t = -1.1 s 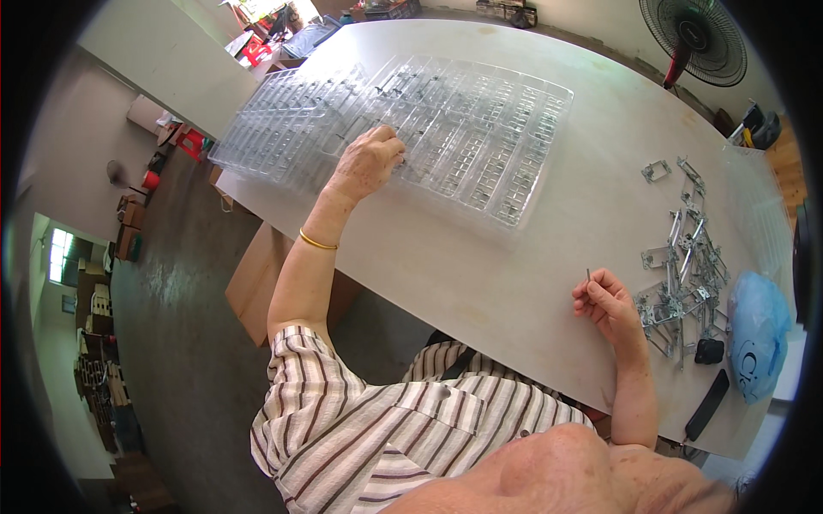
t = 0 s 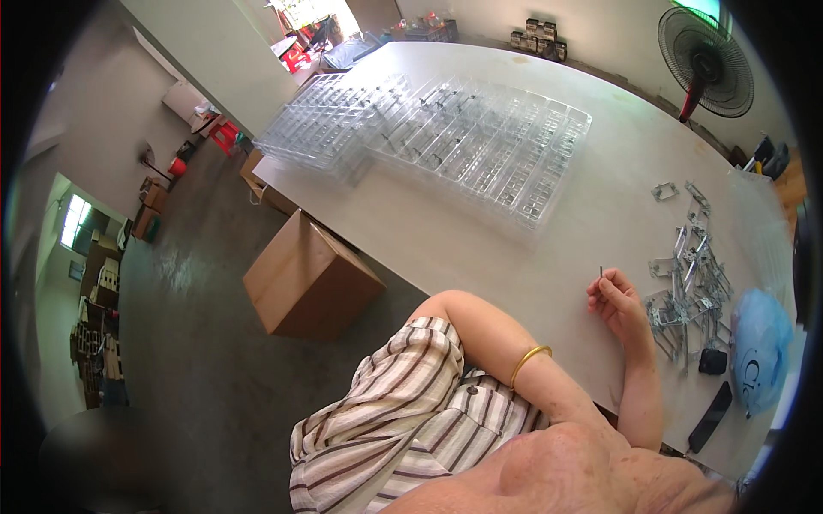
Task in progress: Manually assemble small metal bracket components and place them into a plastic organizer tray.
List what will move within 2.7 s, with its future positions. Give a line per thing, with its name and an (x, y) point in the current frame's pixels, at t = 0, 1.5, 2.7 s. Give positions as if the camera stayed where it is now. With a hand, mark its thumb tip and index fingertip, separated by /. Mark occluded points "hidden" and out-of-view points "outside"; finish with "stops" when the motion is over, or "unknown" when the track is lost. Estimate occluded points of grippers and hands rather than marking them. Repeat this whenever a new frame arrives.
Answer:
thin metal pin: (601, 275) (594, 264) (531, 289)
left hand: (588, 507)/(593, 493) (567, 513)/(580, 491) (645, 189)/(650, 181)
right hand: (606, 278)/(603, 280) (598, 273)/(594, 274) (537, 299)/(538, 296)

